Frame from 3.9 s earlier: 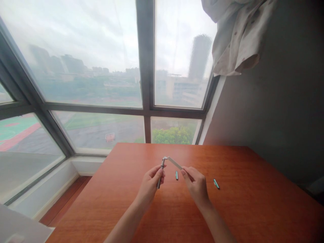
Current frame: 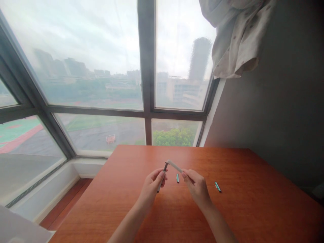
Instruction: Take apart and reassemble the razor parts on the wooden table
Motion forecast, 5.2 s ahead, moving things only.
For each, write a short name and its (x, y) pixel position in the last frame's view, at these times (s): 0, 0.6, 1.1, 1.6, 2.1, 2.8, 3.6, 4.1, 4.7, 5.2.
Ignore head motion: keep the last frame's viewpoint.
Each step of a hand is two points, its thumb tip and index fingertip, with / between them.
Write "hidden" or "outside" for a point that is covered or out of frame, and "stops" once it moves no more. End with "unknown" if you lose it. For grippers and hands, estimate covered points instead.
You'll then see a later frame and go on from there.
right hand: (184, 174)/(179, 175) (185, 174)/(181, 172) (185, 174)/(181, 172) (185, 174)/(182, 172) (185, 174)/(181, 172) (185, 173)/(180, 171) (185, 173)/(181, 172) (184, 174)/(179, 173) (184, 174)/(180, 173) (184, 173)/(182, 184)

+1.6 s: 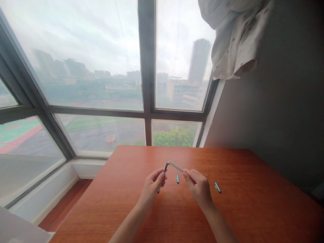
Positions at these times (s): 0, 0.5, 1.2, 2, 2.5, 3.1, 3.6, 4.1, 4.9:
right hand: (185, 174)/(182, 173) (185, 174)/(181, 173) (185, 174)/(180, 172) (185, 174)/(181, 172) (184, 174)/(179, 174) (184, 174)/(180, 174) (184, 174)/(182, 185) (187, 175)/(183, 173) (186, 176)/(183, 175)

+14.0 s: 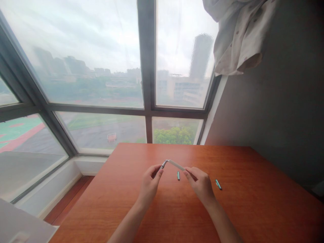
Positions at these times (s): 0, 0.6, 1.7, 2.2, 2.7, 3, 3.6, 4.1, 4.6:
right hand: (186, 172)/(183, 171) (185, 171)/(182, 172) (185, 172)/(181, 174) (186, 171)/(182, 173) (183, 171)/(178, 173) (185, 171)/(178, 171) (184, 172)/(177, 173) stops

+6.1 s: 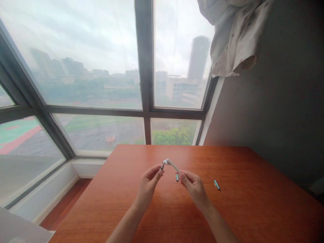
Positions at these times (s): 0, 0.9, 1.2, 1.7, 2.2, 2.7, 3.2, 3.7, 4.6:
pale toothbrush: (178, 171) (179, 170) (178, 172) (178, 171) (183, 170) (186, 168) (185, 169) (186, 169) (183, 171)
right hand: (181, 175)/(176, 178) (182, 173)/(178, 180) (181, 175)/(176, 177) (181, 174)/(176, 178) (188, 174)/(184, 175) (190, 172)/(186, 170) (190, 172)/(186, 173) stops

